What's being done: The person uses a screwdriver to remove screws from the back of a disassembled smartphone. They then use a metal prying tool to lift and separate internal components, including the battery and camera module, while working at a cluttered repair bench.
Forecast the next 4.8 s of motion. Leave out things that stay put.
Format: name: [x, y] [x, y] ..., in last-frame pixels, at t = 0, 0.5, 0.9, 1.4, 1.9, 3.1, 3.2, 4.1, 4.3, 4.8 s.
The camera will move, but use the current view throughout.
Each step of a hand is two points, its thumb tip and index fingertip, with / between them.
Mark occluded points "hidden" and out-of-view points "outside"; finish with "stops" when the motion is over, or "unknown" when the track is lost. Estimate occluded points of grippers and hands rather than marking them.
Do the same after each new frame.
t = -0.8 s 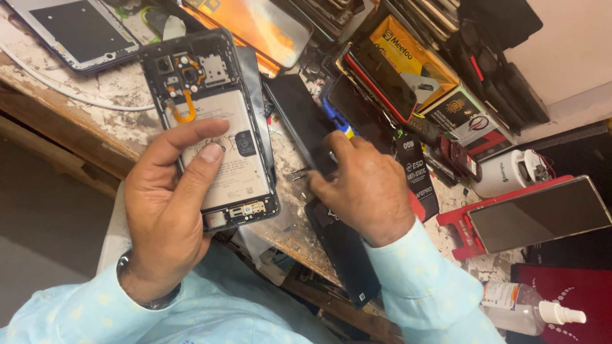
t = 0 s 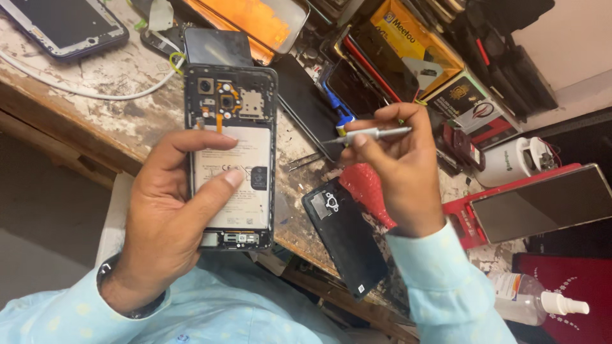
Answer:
disassembled smartphone with exposed battery: [230, 158] [241, 170] [246, 169] [346, 221] [351, 219] [361, 231] [360, 232] [357, 237] [359, 237] [355, 231]
silver precision screwdriver: [373, 135] [347, 160] [365, 163] [411, 238] [414, 244] [439, 233] [436, 231] [423, 227] [430, 236] [427, 261]
left hand: [234, 178]/[230, 146] [246, 190]/[251, 160] [256, 185]/[260, 161] [355, 228]/[363, 220] [359, 232]/[361, 226] [353, 247]/[374, 228] [354, 247]/[376, 228] [350, 253]/[371, 234] [352, 253]/[372, 234] [364, 238]/[369, 223]
right hand: [362, 137]/[380, 117] [336, 163]/[352, 145] [352, 165]/[369, 146] [416, 242]/[432, 227] [411, 248]/[435, 239] [422, 235]/[458, 232] [420, 234]/[455, 231] [413, 231]/[431, 223] [420, 244]/[434, 222] [431, 268]/[435, 253]

